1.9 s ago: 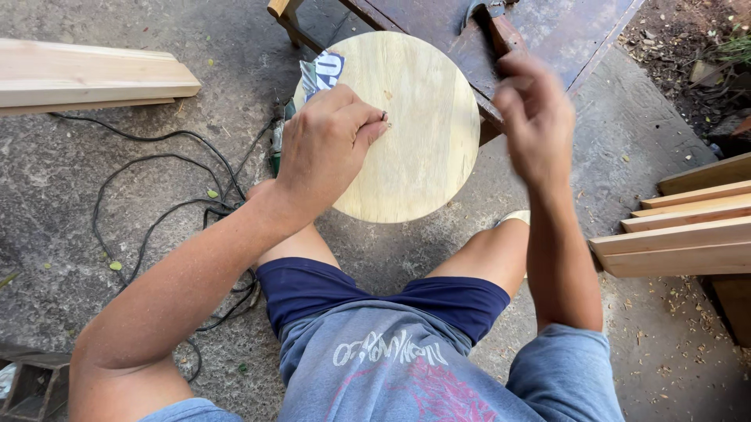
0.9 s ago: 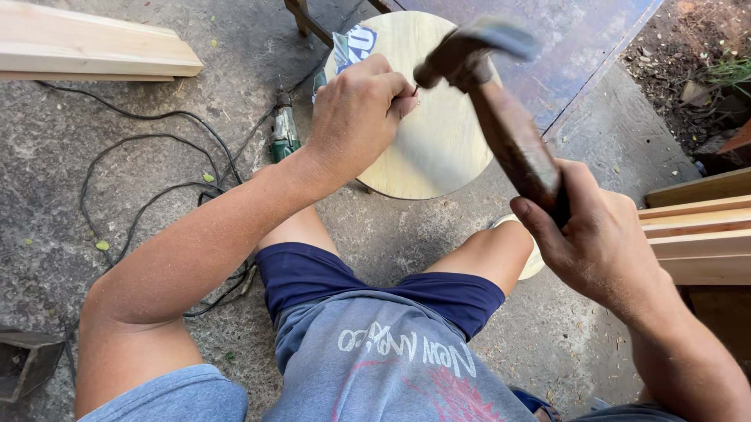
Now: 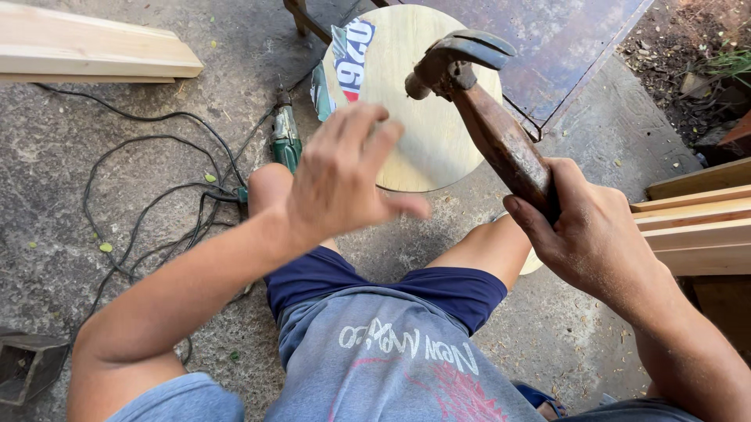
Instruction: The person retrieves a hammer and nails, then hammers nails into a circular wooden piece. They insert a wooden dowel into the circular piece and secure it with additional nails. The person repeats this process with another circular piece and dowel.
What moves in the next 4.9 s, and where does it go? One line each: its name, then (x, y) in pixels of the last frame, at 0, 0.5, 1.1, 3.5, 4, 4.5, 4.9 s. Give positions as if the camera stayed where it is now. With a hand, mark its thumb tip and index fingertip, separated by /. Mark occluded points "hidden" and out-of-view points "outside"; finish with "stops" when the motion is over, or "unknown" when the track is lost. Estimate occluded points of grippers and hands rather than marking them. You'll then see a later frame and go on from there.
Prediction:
claw hammer with wooden handle: (495, 131) (506, 121) (540, 112) (482, 164) (469, 166) hidden hidden
round wooden disc with torn printed label: (411, 100) (411, 98) (417, 98) hidden hidden hidden (439, 117)
small metal nail: (416, 87) (416, 90) (416, 90) hidden hidden hidden (439, 108)
left hand: (409, 149)/(402, 108) (397, 167)/(421, 143) (403, 169)/(428, 145) unknown
right hand: (514, 205)/(540, 173) (528, 212)/(556, 181) (529, 202)/(565, 181) (456, 216)/(452, 192) (456, 215)/(448, 192) (422, 157)/(435, 138) (417, 159)/(434, 146)

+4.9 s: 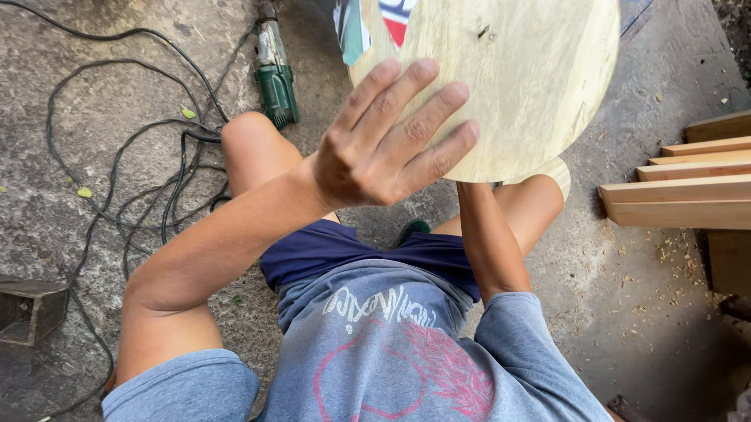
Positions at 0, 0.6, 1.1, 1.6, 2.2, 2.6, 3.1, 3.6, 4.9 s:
claw hammer with wooden handle: hidden hidden (657, 107) (639, 93) outside (573, 101) (750, 66) (656, 77) outside
round wooden disc with torn printed label: (483, 47) (473, 51) (468, 42) (474, 37) (471, 38) (475, 43) (473, 51) (472, 39) (538, 40)
small metal nail: (482, 32) (490, 21) (484, 16) (484, 16) (484, 16) (484, 16) (484, 16) (484, 16) hidden
left hand: (435, 135)/(462, 123) (429, 128)/(462, 116) (442, 124)/(472, 95) (450, 128)/(478, 94) (448, 122)/(474, 91) (451, 127)/(474, 98) (448, 125)/(477, 92) (451, 118)/(478, 87) (506, 119)/(514, 81)
right hand: (430, 95)/(452, 78) (460, 86)/(483, 74) (620, 220)/(654, 181) (621, 195)/(675, 170) (653, 179)/(698, 173) (607, 192)/(654, 173) (633, 173)/(671, 147) (619, 186)/(669, 151) outside

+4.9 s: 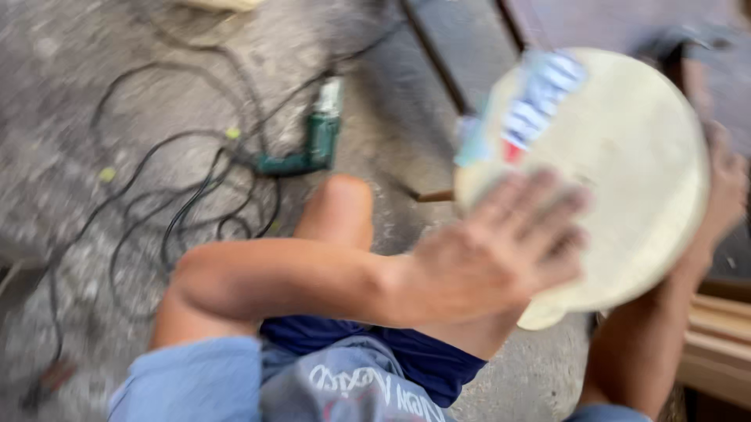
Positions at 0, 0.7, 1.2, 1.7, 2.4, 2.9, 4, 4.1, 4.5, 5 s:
claw hammer with wooden handle: (695, 84) (694, 80) (711, 61) stops
round wooden disc with torn printed label: (584, 179) (440, 3) outside (503, 52) outside outside stops
long wooden dowel: hidden (662, 191) outside outside outside outside outside stops
left hand: (549, 257)/(567, 227) outside outside outside outside outside outside outside outside outside
right hand: (686, 143)/(701, 126) (687, 146)/outside outside unknown

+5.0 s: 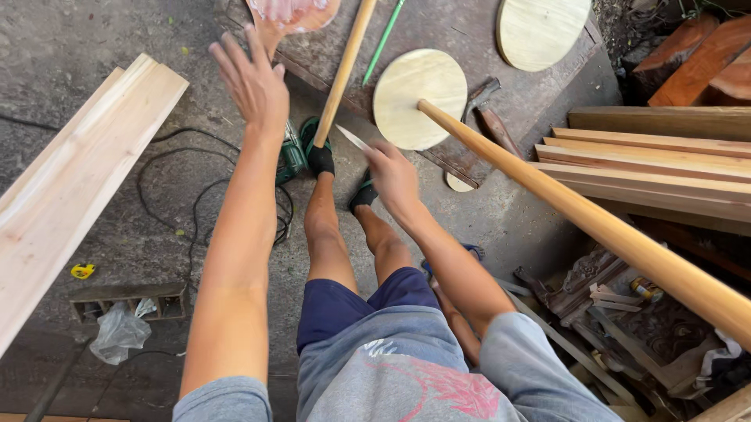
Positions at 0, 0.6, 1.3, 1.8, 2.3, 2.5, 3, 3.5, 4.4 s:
long wooden dowel: (557, 197) (348, 183) (367, 184) (374, 198) (379, 195) (375, 171) (388, 178) (379, 182) (380, 188)
thin metal putty knife: (356, 141) (551, 158) (554, 174) (530, 168) (551, 190) (558, 198) (540, 179) (525, 168) hidden
left hand: (285, 70)/(260, 30) (461, 149)/(475, 134) (472, 158)/(473, 146) (474, 159)/(478, 145) (479, 164)/(491, 146) (468, 156)/(481, 143) (457, 154)/(458, 138) (461, 154)/(462, 137) (467, 157)/(466, 140)
right hand: (373, 158)/(366, 146) (454, 137)/(448, 124) (445, 158)/(446, 141) (421, 156)/(428, 139) (414, 157)/(416, 147) (435, 178)/(440, 167) (434, 157)/(439, 144) (420, 151)/(428, 137) unknown

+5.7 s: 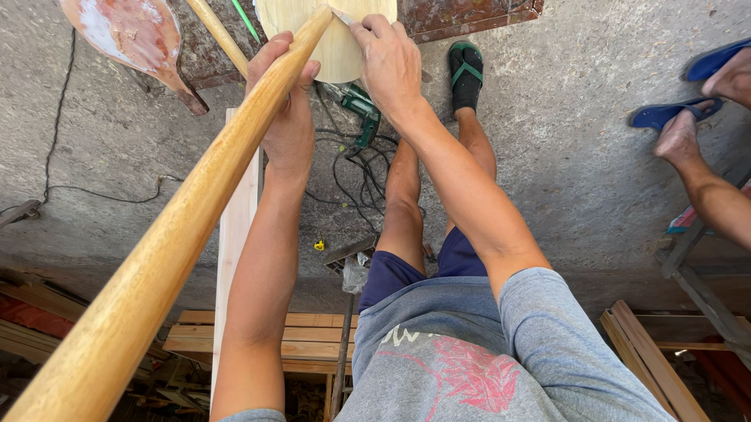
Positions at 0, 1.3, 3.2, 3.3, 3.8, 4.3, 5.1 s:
long wooden dowel: (211, 188) (208, 197) (181, 179) (184, 177) (203, 174) (209, 181) (201, 187)
thin metal putty knife: (346, 19) hidden hidden hidden (354, 11) (344, 18) (339, 35)
left hand: (314, 65)/(287, 44) (312, 64)/(286, 43) (304, 52)/(278, 36) (305, 51)/(275, 34) (315, 63)/(291, 45) stops

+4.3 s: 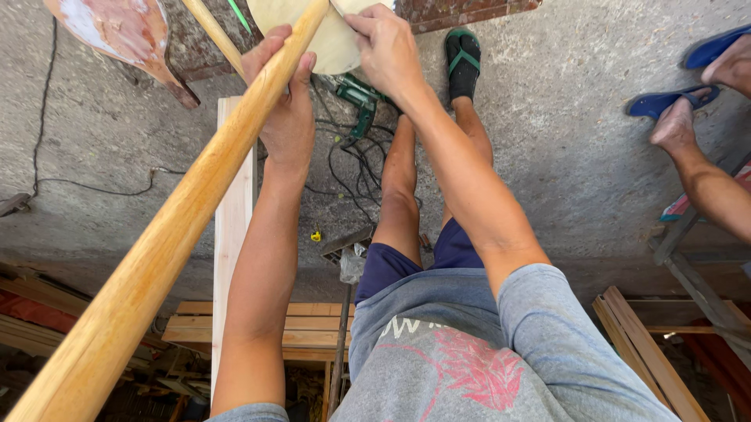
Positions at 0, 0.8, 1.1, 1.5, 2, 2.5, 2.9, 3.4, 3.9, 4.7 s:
long wooden dowel: (205, 182) (197, 188) (197, 179) (196, 180) (198, 178) (216, 187) (214, 190) (229, 188) (236, 195) (235, 215)
thin metal putty knife: (340, 12) (335, 28) (336, 50) (342, 32) (344, 20) (352, 19) (334, 31) (338, 15) (339, 10) (397, 54)
left hand: (309, 59)/(283, 43) (307, 61)/(283, 44) (308, 60)/(285, 43) (308, 62)/(283, 43) (306, 62)/(280, 36) (312, 61)/(287, 50) (313, 58)/(288, 54) (315, 57)/(289, 58) (313, 56)/(289, 61) (315, 61)/(281, 43)
right hand: (363, 35)/(350, 17) (337, 56)/(335, 34) (344, 65)/(343, 46) (351, 53)/(349, 34) (363, 45)/(356, 26) (366, 47)/(360, 25) (339, 63)/(337, 41) (353, 41)/(346, 20) (363, 37)/(353, 21) (413, 66)/(406, 53)

